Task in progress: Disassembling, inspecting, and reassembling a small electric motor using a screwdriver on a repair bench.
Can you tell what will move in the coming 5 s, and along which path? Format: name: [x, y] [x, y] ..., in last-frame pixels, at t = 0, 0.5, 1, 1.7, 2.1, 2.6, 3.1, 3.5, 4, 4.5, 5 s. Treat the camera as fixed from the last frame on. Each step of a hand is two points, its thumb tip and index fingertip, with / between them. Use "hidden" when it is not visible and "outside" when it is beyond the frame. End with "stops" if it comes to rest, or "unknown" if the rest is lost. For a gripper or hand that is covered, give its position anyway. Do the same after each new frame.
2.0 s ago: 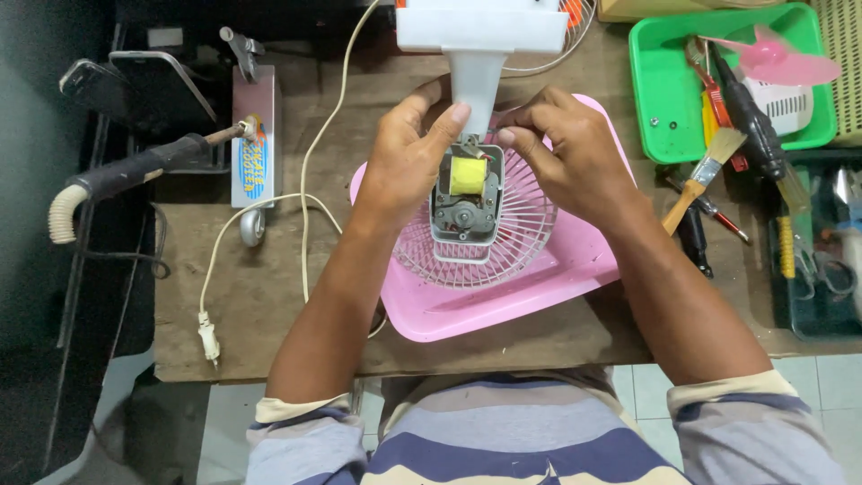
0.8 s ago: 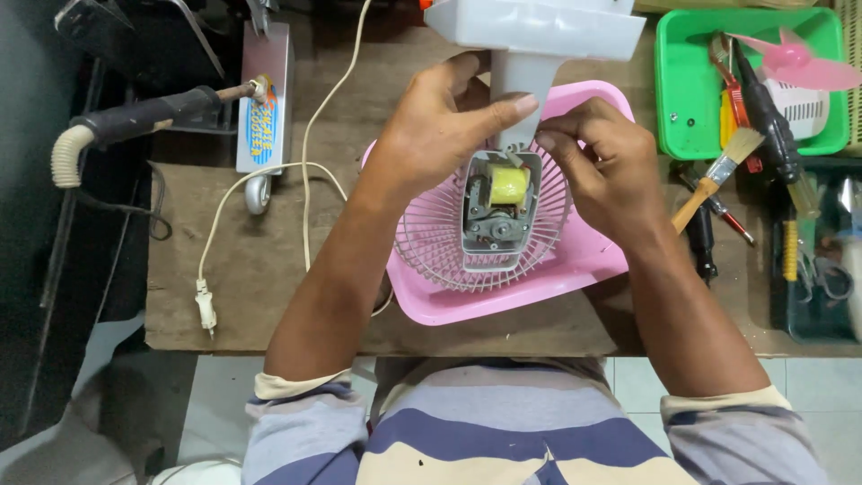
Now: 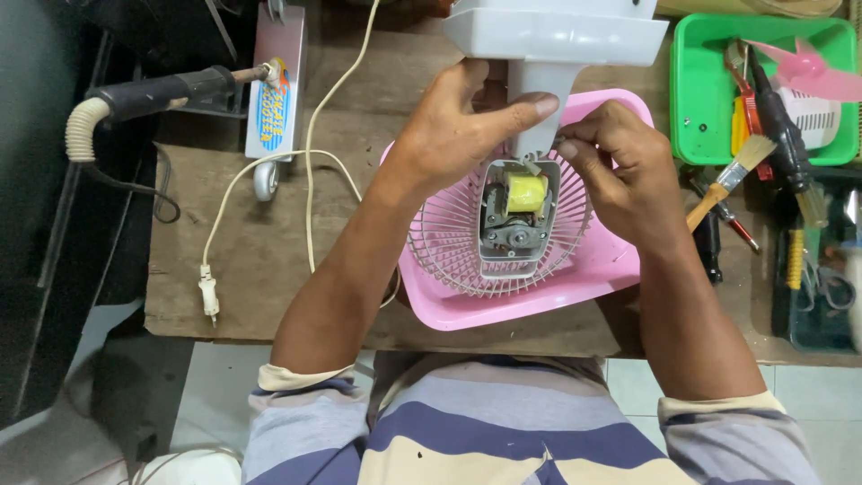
small white desk fan: [528, 159] [528, 165] [528, 158] [521, 148] [522, 147] [525, 136] stops
small metal nut: [686, 123] [686, 123] [686, 123] [690, 121] [675, 132] [649, 152] [520, 186] hidden hidden hidden hidden
left hand: [553, 102]/[540, 90] [554, 112]/[535, 101] [554, 105]/[533, 89] [543, 82]/[532, 73] [544, 79]/[534, 77] [573, 170]/[580, 155] [519, 187]/[528, 172] [501, 135]/[502, 130] [504, 138]/[506, 129] [499, 144]/[502, 135] [498, 135]/[499, 131]
right hand: [562, 143]/[565, 149] [554, 155]/[559, 153] [553, 161]/[551, 160] [703, 129]/[701, 120] [713, 137]/[703, 123] [654, 146]/[656, 139] [543, 189]/[526, 176] [555, 144]/[550, 130] [546, 149]/[540, 132] stops

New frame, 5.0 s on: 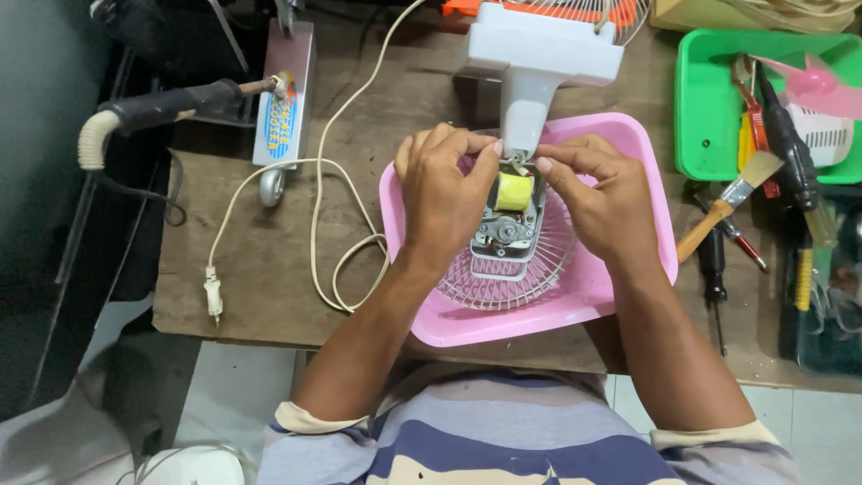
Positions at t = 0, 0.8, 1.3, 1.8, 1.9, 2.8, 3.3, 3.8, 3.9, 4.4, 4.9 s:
black-handled screwdriver: [714, 280] [714, 280] [714, 280] [714, 254] [743, 269] [637, 157] [631, 160] [622, 166] [620, 167] [617, 163] [614, 164]
left hand: [494, 149]/[496, 145] [536, 179]/[505, 147] [522, 168]/[513, 150] stops
right hand: [537, 165]/[533, 145] [558, 175]/[551, 151] [735, 255]/[740, 250] [711, 272]/[731, 251] [734, 282]/[760, 252] [667, 158]/[682, 148] [663, 160]/[676, 151] [655, 165]/[658, 159] [657, 171]/[657, 161] [649, 177]/[656, 163] [657, 144]/[675, 190]

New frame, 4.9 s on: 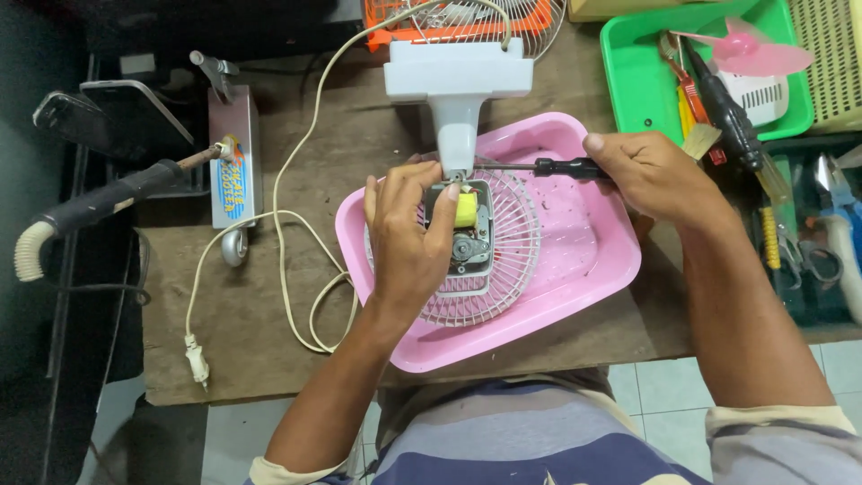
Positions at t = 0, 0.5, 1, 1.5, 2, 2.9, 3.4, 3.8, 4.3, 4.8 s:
black-handled screwdriver: [552, 167] [553, 167] [553, 160] [551, 170] [553, 162] [552, 162] [548, 162] [550, 161] [713, 111] [547, 83]
left hand: [452, 190]/[448, 174] [452, 190]/[448, 175] [451, 190]/[448, 176] [452, 190]/[447, 176] [446, 201]/[445, 172] [447, 201]/[445, 170] [445, 201]/[445, 173] [446, 201]/[444, 170] [421, 256]/[383, 204] [393, 269]/[365, 229]
right hand: [589, 141]/[618, 181] [588, 163]/[582, 155] [588, 147]/[600, 162] [585, 155]/[587, 172] [574, 180]/[578, 151] [573, 171]/[563, 149] [567, 160]/[558, 161] [559, 170]/[555, 155] [645, 122]/[678, 125] [512, 103]/[507, 57]

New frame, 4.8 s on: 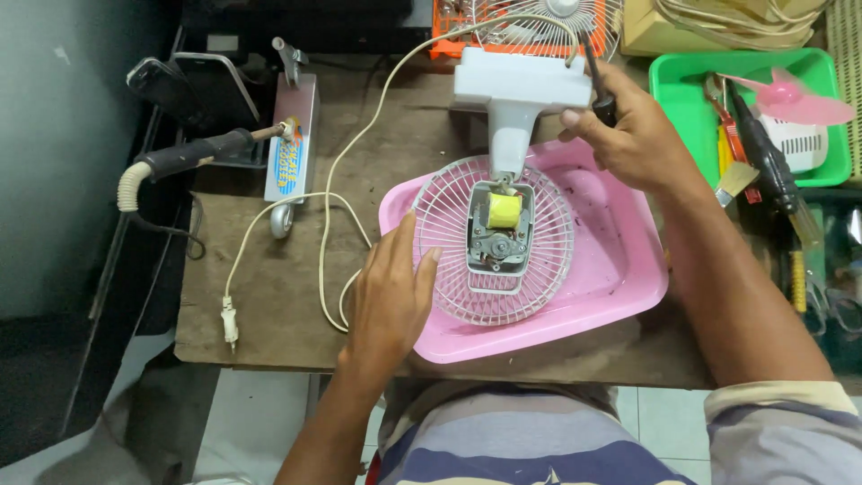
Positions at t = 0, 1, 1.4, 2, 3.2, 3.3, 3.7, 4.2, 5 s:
small white desk fan: [506, 172] [564, 129] [592, 108] [531, 134] [497, 182] [497, 182] [482, 181] [524, 167] [524, 167]
black-handled screwdriver: [602, 97] [759, 101] [724, 131] [687, 164] [620, 198] [617, 191] [602, 175] [619, 237] [634, 219]
left hand: [434, 254]/[412, 213] [438, 174]/[437, 165] [441, 141]/[423, 124] [423, 149]/[412, 134] [410, 204]/[374, 151] [410, 220]/[361, 162] [398, 235]/[396, 191] [397, 320]/[397, 272] [416, 459]/[449, 396]
right hand: [566, 113]/[565, 71] [669, 114]/[737, 21] [768, 118]/[762, 170] [654, 185]/[661, 122] [583, 224]/[594, 174] [583, 219]/[592, 172] [580, 195]/[579, 169] [592, 243]/[594, 232] [610, 244]/[625, 224]

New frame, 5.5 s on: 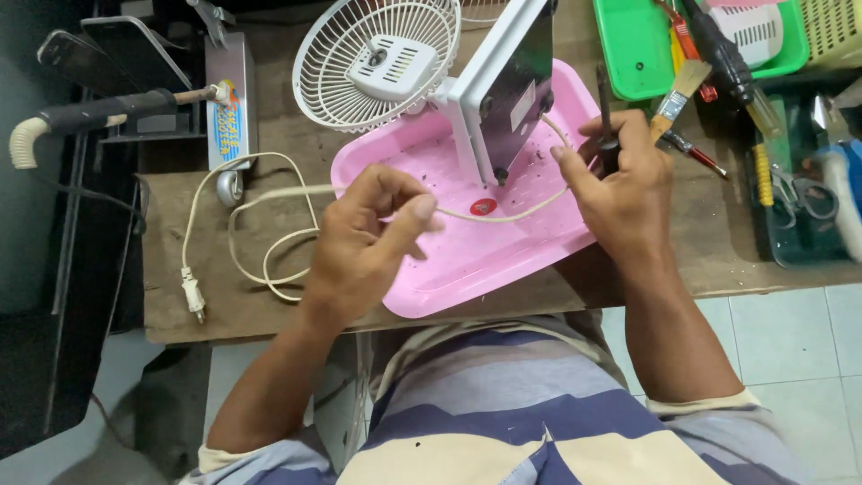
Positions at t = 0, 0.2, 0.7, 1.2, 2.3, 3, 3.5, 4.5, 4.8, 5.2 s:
small white desk fan: [447, 92] [447, 92] [447, 92] [447, 92] [447, 92] [447, 92] [452, 67] [447, 66] [454, 70] [451, 74]
black-handled screwdriver: [607, 137] [548, 186] [518, 187] [606, 172] [620, 155] [595, 124] [577, 168] [580, 167] [587, 173] [569, 180]
left hand: [427, 201]/[422, 201] [461, 196]/[447, 173] [474, 196]/[460, 182] [488, 190]/[480, 193] [506, 213]/[509, 217] [491, 135]/[441, 61] [472, 118]/[458, 71] [441, 112]/[438, 120] [498, 137]/[462, 59] [479, 138]/[450, 74]
right hand: [557, 153]/[583, 140] [524, 193]/[529, 178] [506, 191]/[509, 184] [573, 176]/[578, 171] [574, 155]/[591, 157] [570, 145]/[568, 99] [572, 189]/[579, 148] [586, 188]/[596, 151] [594, 190]/[603, 164] [579, 200]/[585, 168]

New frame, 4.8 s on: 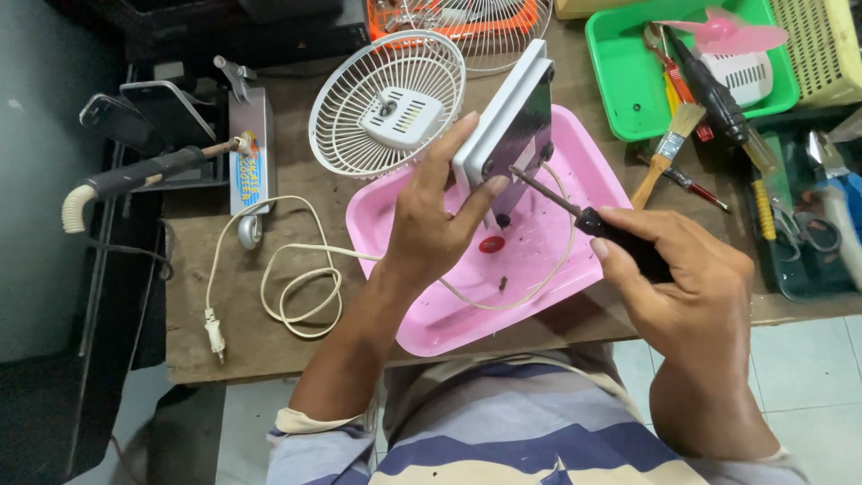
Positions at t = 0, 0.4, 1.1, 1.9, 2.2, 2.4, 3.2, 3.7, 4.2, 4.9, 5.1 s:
black-handled screwdriver: [590, 222] [573, 231] [557, 240] [550, 231] [543, 225] [537, 217] [540, 210] [553, 227] [542, 212] [560, 212] [569, 207]
left hand: [504, 189]/[470, 121] [486, 189]/[459, 132] [478, 200]/[453, 147] [477, 198]/[455, 140] [474, 195]/[453, 139] [475, 194]/[456, 138] [479, 194]/[459, 137] [479, 193]/[458, 137] [480, 195]/[463, 137] [482, 190]/[462, 132] [483, 188]/[461, 130]
right hand: [598, 238]/[605, 214] [583, 250]/[588, 221] [567, 259]/[567, 230] [561, 260]/[555, 211] [561, 250]/[554, 216] [591, 240]/[555, 214] [560, 242]/[527, 198] [598, 245]/[529, 195] [561, 238]/[512, 191] [566, 236]/[518, 198] [635, 223]/[535, 170]

